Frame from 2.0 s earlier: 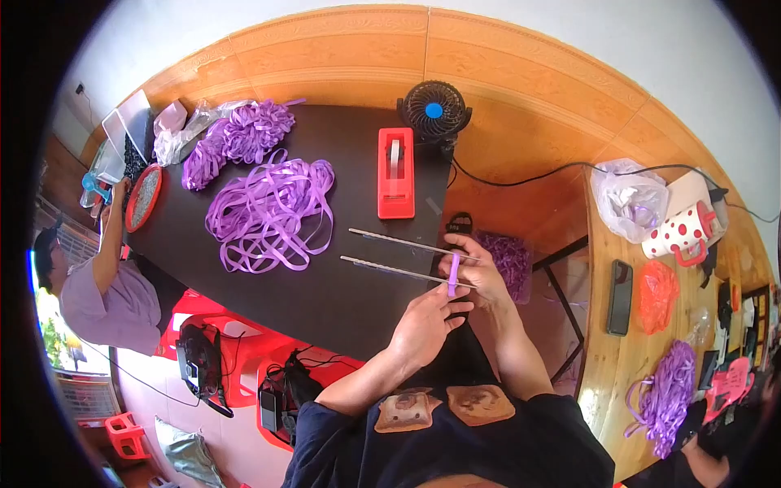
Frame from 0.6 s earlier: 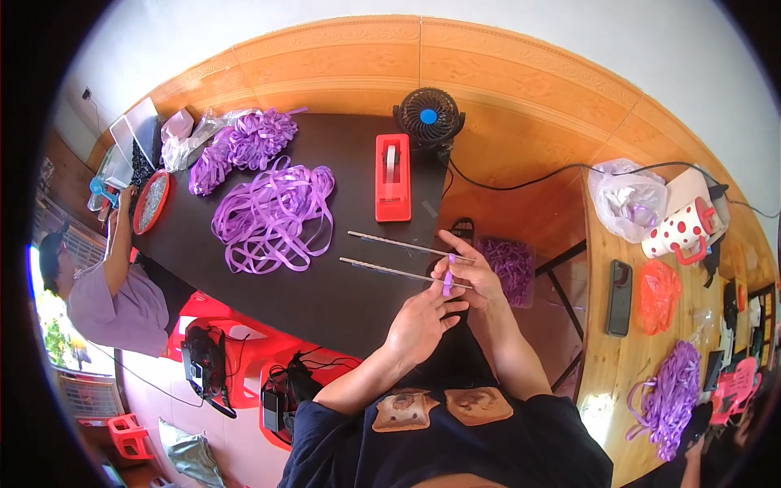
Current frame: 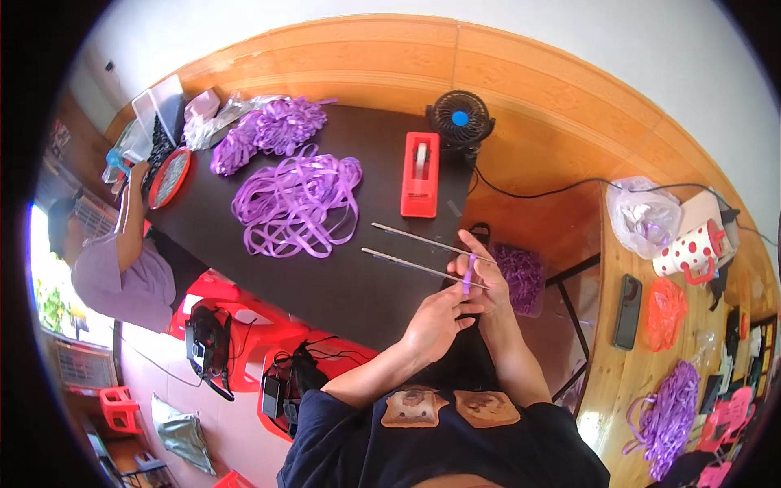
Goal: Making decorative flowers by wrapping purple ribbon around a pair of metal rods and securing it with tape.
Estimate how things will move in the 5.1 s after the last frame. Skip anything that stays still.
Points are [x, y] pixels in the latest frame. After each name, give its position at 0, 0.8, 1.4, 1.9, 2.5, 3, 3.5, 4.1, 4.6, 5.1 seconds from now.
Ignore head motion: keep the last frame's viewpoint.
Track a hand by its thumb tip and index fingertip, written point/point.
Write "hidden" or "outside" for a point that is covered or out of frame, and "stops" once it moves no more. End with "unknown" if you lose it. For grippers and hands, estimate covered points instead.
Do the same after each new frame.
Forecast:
purple ribbon: [469, 274] [488, 289] hidden hidden hidden hidden hidden hidden hidden hidden
purple ribbon: hidden [336, 232] [470, 359] [513, 311] [473, 268] [468, 269] [471, 307] [454, 312] [447, 312] [447, 318]
left hand: [455, 291]/[473, 289] [371, 268]/[370, 262] [426, 395]/[440, 383] [503, 329]/[511, 328] [468, 280]/[473, 273] [467, 287]/[471, 283] [469, 366]/[477, 362] [432, 377]/[442, 377] [419, 373]/[429, 367] [428, 361]/[432, 360]
right hand: [480, 264]/[463, 236] [496, 283]/[498, 269] [499, 285]/[492, 272] [521, 294]/[517, 279] [481, 243]/[479, 232] [464, 263]/[459, 255] [470, 320]/[467, 313] [427, 377]/[424, 381] [422, 370]/[423, 374] [414, 390]/[414, 386]

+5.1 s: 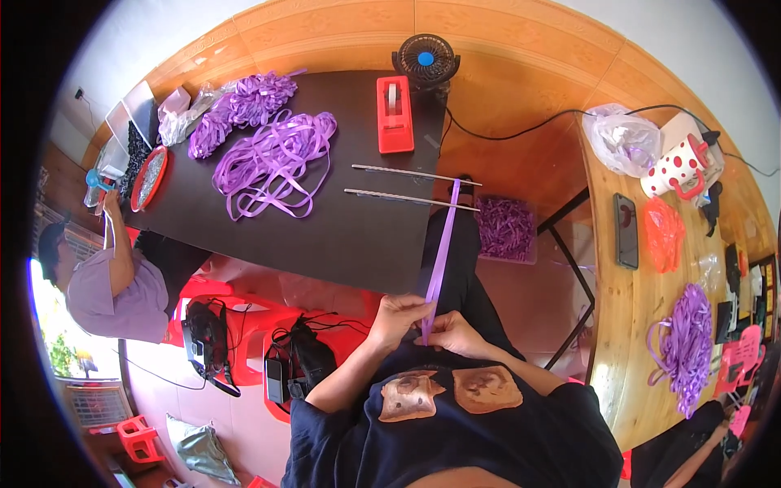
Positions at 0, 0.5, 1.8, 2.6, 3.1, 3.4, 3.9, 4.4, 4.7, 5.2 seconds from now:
purple ribbon: [441, 259] [439, 256] [440, 260] [442, 257] [444, 253] [448, 243] [452, 245] [450, 225] stops
left hand: [428, 306]/[433, 305] [419, 330]/[421, 335] [431, 292]/[431, 285] [439, 295]/[435, 295] [441, 296]/[436, 300] [444, 292]/[428, 263] [456, 258]/[460, 256] [444, 264]/[451, 266] [441, 267]/[450, 276] [446, 269]/[456, 263]
right hand: [419, 341]/[418, 338] [428, 314]/[429, 320] [419, 342]/[427, 344] [424, 344]/[434, 342] [445, 239]/[441, 241] [449, 251]/[445, 256] [453, 283]/[447, 286] [456, 250]/[451, 234] [455, 255]/[449, 243] [461, 219]/[460, 202]

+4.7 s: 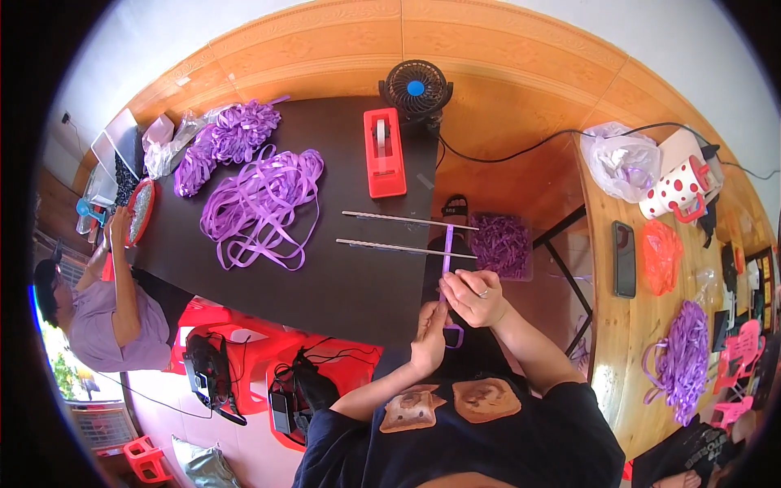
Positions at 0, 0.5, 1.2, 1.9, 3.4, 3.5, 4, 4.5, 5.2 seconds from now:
purple ribbon: [447, 266] [451, 272] [452, 222] [449, 250] [444, 261] [442, 262] [445, 267] [446, 269] [455, 222]
left hand: [440, 308]/[449, 314] [444, 307]/[454, 298] [443, 252]/[444, 241] [447, 248]/[449, 234] [447, 300]/[449, 294] [442, 303]/[446, 298] [445, 316]/[445, 319] [443, 328]/[441, 333] [455, 267]/[453, 255]
right hand: [453, 296]/[447, 286] [459, 270]/[458, 254] [452, 202]/[448, 203] [454, 240]/[450, 246] [447, 339]/[444, 324] [446, 340]/[441, 326] [463, 298]/[459, 288] [448, 307]/[445, 304] [455, 200]/[460, 204]

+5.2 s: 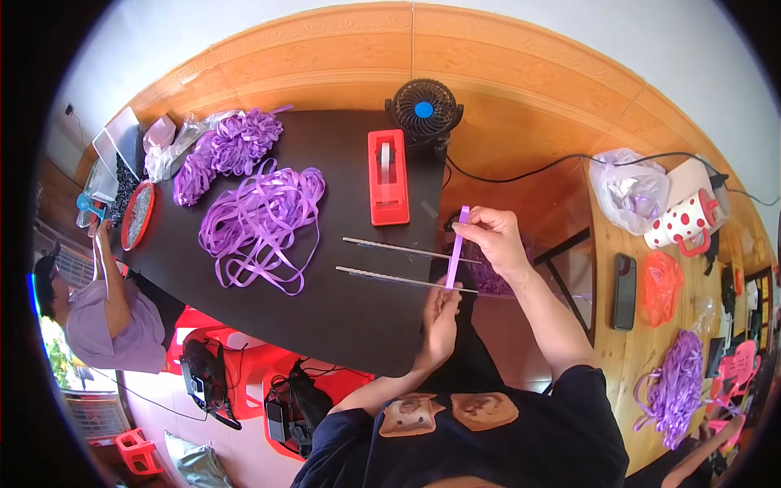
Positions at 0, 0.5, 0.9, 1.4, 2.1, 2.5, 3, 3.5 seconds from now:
purple ribbon: [456, 250] [450, 266] [447, 273] [445, 267] [447, 273] [448, 273] stops
left hand: [455, 293]/[453, 280] [455, 270]/[447, 253] [451, 282]/[455, 274] [444, 288]/[451, 282] [424, 276]/[450, 282] [422, 278]/[444, 290] [417, 278]/[455, 285] [423, 277]/[459, 283]
right hand: [458, 230]/[463, 234] [449, 249]/[451, 254] [459, 279]/[456, 281] [471, 296]/[467, 298] [444, 294]/[439, 303] [444, 295]/[438, 302] [480, 269]/[475, 264] [390, 187]/[395, 198]

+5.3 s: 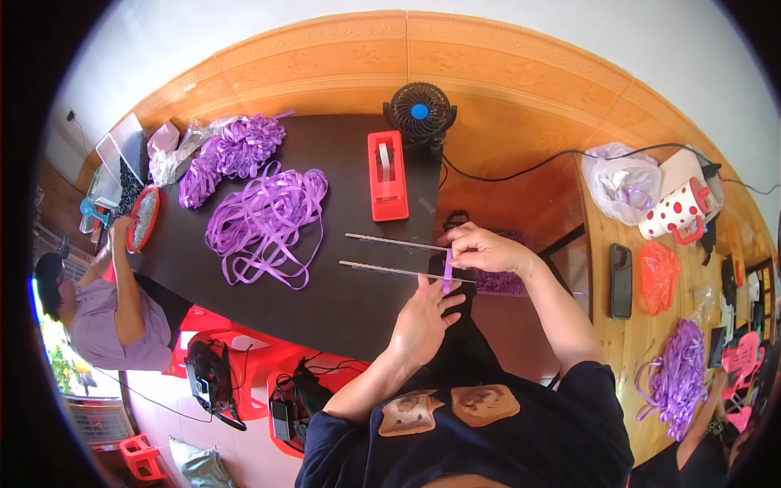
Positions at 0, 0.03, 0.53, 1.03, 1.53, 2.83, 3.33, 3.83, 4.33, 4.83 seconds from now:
right hand: [454, 267]/[461, 267] [454, 267]/[461, 267] [455, 268]/[462, 268] [448, 264]/[460, 263] [474, 250]/[473, 263] [441, 268]/[434, 264] [457, 264]/[457, 230] [455, 261]/[447, 231] [480, 241]/[445, 230] [466, 245]/[441, 231]

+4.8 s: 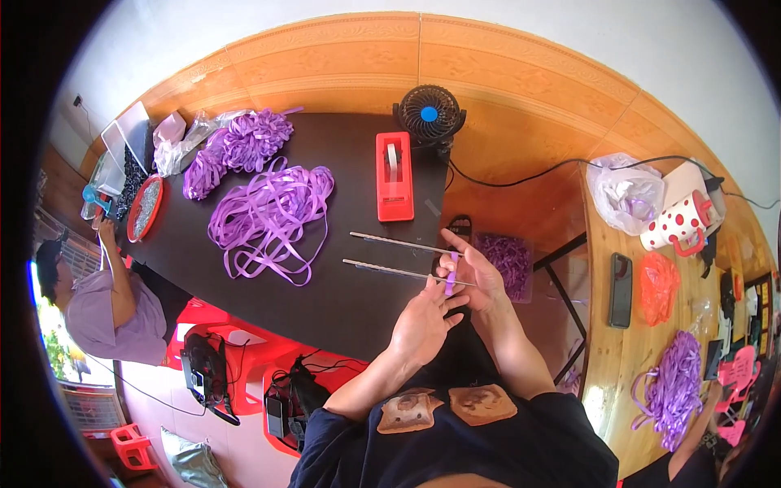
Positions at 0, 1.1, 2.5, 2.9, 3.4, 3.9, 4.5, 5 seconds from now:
purple ribbon: hidden hidden [427, 332] [478, 336] [482, 319] [485, 312] [467, 268] [453, 262]
left hand: [425, 280]/[457, 281] [426, 281]/[458, 279] [442, 367]/[448, 359] [434, 399]/[445, 394] [474, 329]/[482, 313] [488, 325]/[489, 328] [457, 286]/[459, 278] [450, 278]/[451, 271]
right hand: [469, 249]/[445, 233] [454, 269]/[460, 236] [432, 315]/[424, 308] [506, 298]/[506, 293] [488, 326]/[484, 314] [503, 292]/[500, 283] [470, 248]/[465, 236] [450, 247]/[445, 237]

